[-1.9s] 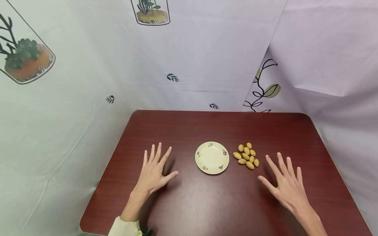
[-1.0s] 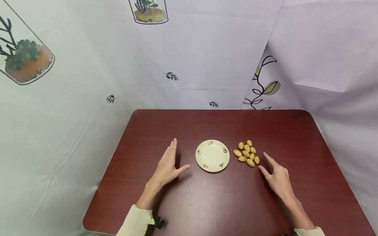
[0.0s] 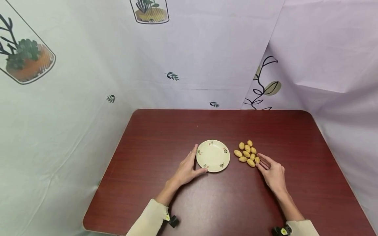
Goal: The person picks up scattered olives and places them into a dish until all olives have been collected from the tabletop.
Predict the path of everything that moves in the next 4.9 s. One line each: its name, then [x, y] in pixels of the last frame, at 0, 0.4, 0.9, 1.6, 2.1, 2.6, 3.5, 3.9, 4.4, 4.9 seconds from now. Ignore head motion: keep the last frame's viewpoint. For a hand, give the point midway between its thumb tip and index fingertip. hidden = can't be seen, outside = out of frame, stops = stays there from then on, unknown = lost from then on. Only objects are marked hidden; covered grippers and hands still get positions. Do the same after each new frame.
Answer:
yellow olive: [257, 160] [257, 160] [259, 158] [238, 150] [220, 153] [208, 158] stops
right hand: [257, 161] [257, 161] [258, 158] [237, 150] [218, 154] [205, 160] [204, 161] [204, 161] [204, 161] [207, 158]

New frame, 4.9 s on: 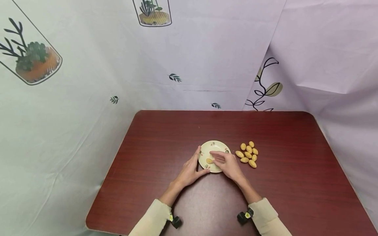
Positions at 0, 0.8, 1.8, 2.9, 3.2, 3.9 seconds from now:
right hand: [209, 159] [239, 152] [254, 161] [250, 165] stops

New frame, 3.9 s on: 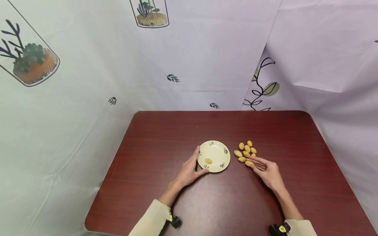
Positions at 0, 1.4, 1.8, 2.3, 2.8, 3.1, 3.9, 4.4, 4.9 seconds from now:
yellow olive: [249, 163] [219, 162] [213, 165] [211, 166] stops
right hand: [248, 164] [216, 162] [211, 165] [209, 166] [209, 166] [210, 166] [217, 161] [230, 156] [248, 151]

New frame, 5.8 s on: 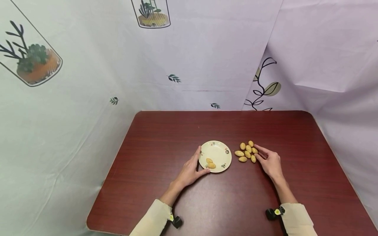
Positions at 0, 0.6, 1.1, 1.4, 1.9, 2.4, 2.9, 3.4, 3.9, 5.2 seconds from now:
yellow olive: [255, 150] [254, 150] [255, 150] [255, 149] [251, 145] [235, 145] [220, 149] [209, 154] stops
right hand: [255, 151] [254, 151] [255, 151] [255, 149] [251, 145] [234, 146] [217, 150] [206, 155] stops

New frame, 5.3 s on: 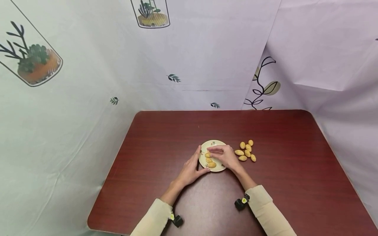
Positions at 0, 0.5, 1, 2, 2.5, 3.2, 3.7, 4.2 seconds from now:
yellow olive: [249, 147] [249, 147] [249, 148] [249, 149] [249, 149] [245, 145] [230, 144] [216, 150]
right hand: [207, 153] [220, 144] [245, 142] [246, 148] [247, 147] [243, 144] [227, 145] [213, 151]

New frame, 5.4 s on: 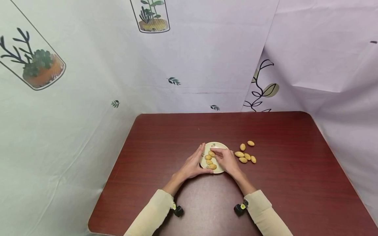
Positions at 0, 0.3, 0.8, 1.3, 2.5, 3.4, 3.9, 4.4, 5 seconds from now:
yellow olive: [239, 154] [239, 154] [239, 154] [239, 154] [239, 154] [239, 153] [239, 152] [240, 151] [233, 149]
right hand: [210, 153] [209, 154] [209, 153] [219, 147] [238, 153] [238, 153] [239, 152] [240, 151] [232, 149]

